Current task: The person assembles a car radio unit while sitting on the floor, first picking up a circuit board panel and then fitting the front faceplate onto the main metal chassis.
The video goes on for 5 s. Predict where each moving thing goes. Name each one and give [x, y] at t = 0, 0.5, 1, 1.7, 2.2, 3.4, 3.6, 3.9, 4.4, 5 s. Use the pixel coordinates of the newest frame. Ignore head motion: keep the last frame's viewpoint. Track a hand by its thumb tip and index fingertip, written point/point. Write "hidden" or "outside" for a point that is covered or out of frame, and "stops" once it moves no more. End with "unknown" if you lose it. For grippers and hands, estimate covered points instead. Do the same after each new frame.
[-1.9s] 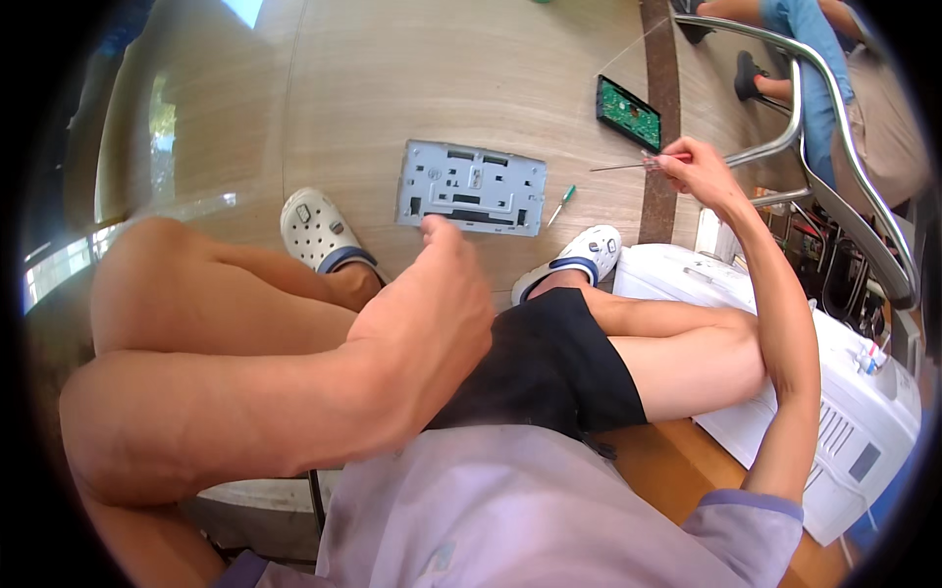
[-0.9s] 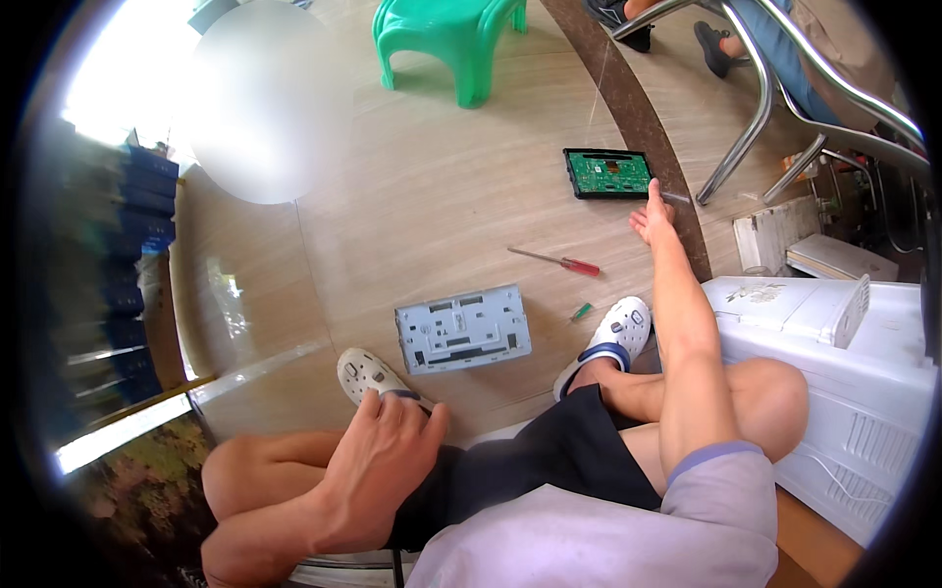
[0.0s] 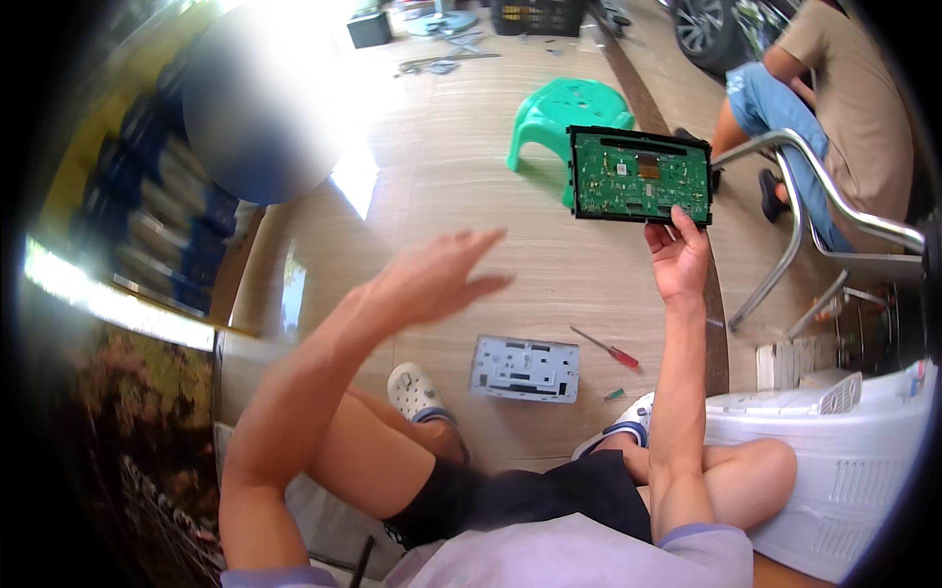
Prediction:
black radio faceplate with green circuit board: [640, 176] [504, 234] [540, 310] [581, 340] [538, 363] [538, 391] [539, 398] [543, 405] [544, 409] [540, 395]
left hand: [504, 281]/[497, 224] [464, 217]/[464, 215] [501, 277]/[503, 254] [550, 282]/[553, 270] [452, 318]/[428, 297] [484, 395]/[460, 401] [480, 405]/[464, 401] [470, 416]/[457, 408] [420, 403]/[435, 389] [442, 392]/[468, 364]
right hand: [674, 207]/[675, 197] [596, 259]/[586, 231] [679, 242]/[583, 255] [625, 273]/[603, 287] [588, 326]/[592, 330] [591, 373]/[600, 373] [587, 380]/[603, 377] [589, 390]/[616, 377] [592, 384]/[636, 353] [662, 394]/[687, 357]

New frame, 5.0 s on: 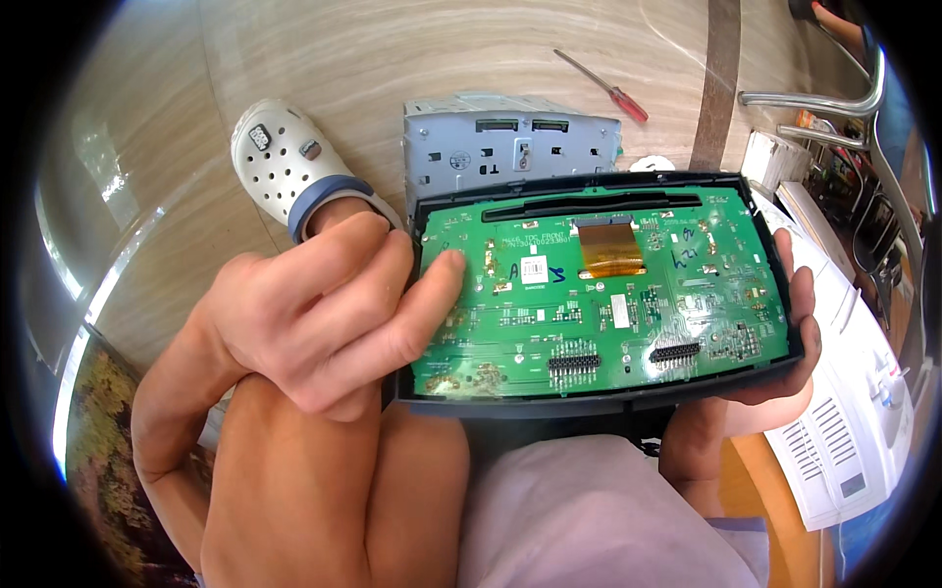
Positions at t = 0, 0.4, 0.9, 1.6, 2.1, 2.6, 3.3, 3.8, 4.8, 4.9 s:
black radio faceplate with green circuit board: [596, 294] [571, 243] [531, 190] [529, 186] [526, 187] [524, 184] [506, 184] [490, 185] stops
left hand: [379, 312]/[418, 252] [414, 317]/[364, 292] [435, 231]/[402, 236] [429, 230]/[393, 236] [441, 210]/[389, 214] [443, 254]/[376, 242] [467, 246]/[398, 243] [476, 227]/[407, 235] [458, 229]/[419, 226] [458, 229]/[420, 226]
right hand: [777, 330]/[806, 264] [699, 247]/[739, 180] [638, 168]/[642, 145] [625, 176]/[642, 154] [622, 174]/[635, 152] [601, 166]/[654, 126] [522, 145]/[569, 83] [514, 98]/[522, 89] [532, 236]/[480, 105] [532, 237]/[478, 106]

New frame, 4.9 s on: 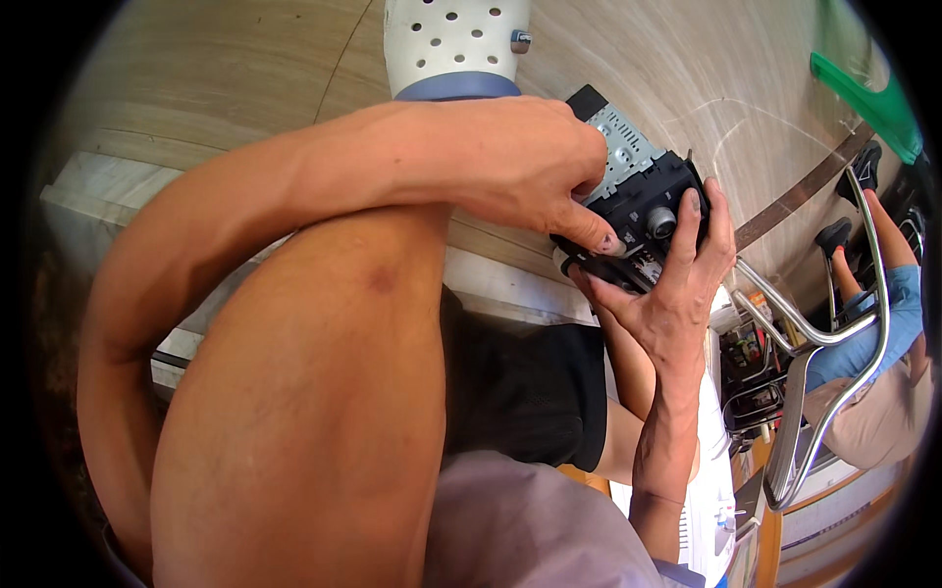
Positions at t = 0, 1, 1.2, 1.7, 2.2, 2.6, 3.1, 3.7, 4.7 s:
black radio faceplate with green circuit board: [642, 225] [644, 229] [650, 224] [639, 226] [638, 223] [640, 221] [633, 215] [655, 234] [622, 241]
right hand: [591, 270]/[694, 182] [594, 268]/[695, 187] [596, 266]/[700, 182] [595, 270]/[692, 183] [591, 275]/[689, 182] [577, 267]/[692, 179] [566, 253]/[686, 173] [725, 254]/[749, 237] [705, 240]/[678, 220]

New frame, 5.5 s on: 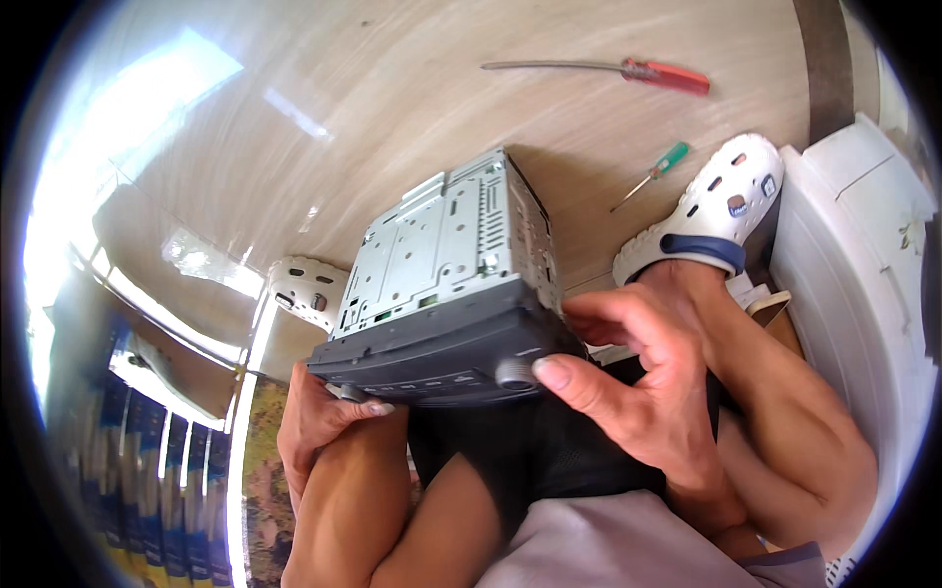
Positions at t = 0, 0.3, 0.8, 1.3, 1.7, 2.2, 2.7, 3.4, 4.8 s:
black radio faceplate with green circuit board: [442, 357] [440, 348] [390, 343] [378, 347] [380, 341] [381, 343] [379, 338] [380, 344] [373, 341]
left hand: [392, 405]/[379, 342] [376, 406]/[363, 346] [358, 397]/[349, 340] [431, 441]/[390, 384] [514, 442]/[518, 405] [509, 435]/[513, 404] [511, 429]/[507, 398] [424, 436]/[383, 390] [377, 388]/[370, 332]
right hand: [545, 357]/[576, 309] [524, 375]/[555, 312] [461, 379]/[454, 298] [473, 383]/[470, 322] [473, 390]/[494, 350] [473, 387]/[497, 353] [461, 379]/[499, 342] [442, 375]/[469, 300] [316, 272]/[377, 222]

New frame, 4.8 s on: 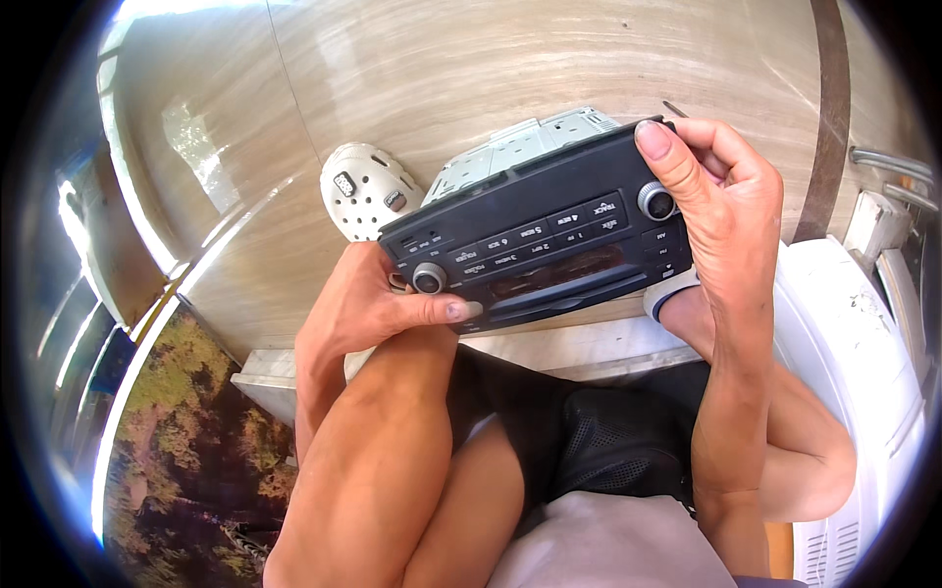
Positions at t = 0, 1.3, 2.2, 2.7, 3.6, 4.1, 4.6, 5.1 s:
left hand: [467, 309]/[458, 253] [479, 312]/[458, 276] [485, 306]/[464, 272] [483, 302]/[455, 277] [488, 310]/[463, 274] [489, 313]/[466, 274] [489, 313]/[464, 277] [463, 298]/[463, 261]
right hand: [637, 124]/[644, 134] [683, 122]/[670, 139] [600, 192]/[664, 82] [615, 295]/[477, 201] [633, 298]/[482, 214] [630, 296]/[486, 210] [628, 296]/[483, 213] [619, 287]/[486, 244]

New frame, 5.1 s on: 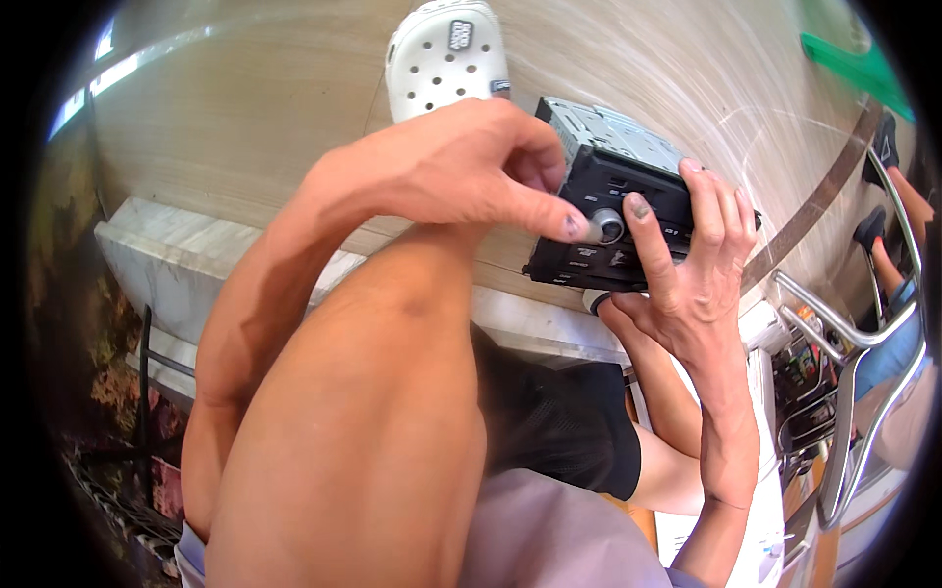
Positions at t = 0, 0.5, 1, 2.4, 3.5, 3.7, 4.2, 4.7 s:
black radio faceplate with green circuit board: [633, 223] [640, 252] [631, 248] [606, 282] [687, 158] [686, 165] [704, 151] [721, 155]
silver metal radio chassis: [601, 132] [601, 132] [612, 161] [594, 212] [584, 92] [590, 100] [584, 82] [601, 88]
left hand: [567, 232]/[538, 192] [614, 98]/[572, 87] [607, 139]/[563, 129] [620, 214]/[607, 167] [633, 26]/outside [625, 4]/outside outside/[561, 4] outside/[546, 17]
right hand: [635, 281]/[620, 196] [626, 280]/[615, 235] [616, 294]/[610, 230] [711, 286]/[670, 243] [731, 93]/[689, 75] [724, 99]/[686, 90] [781, 134]/[730, 83] [742, 147]/[735, 90]

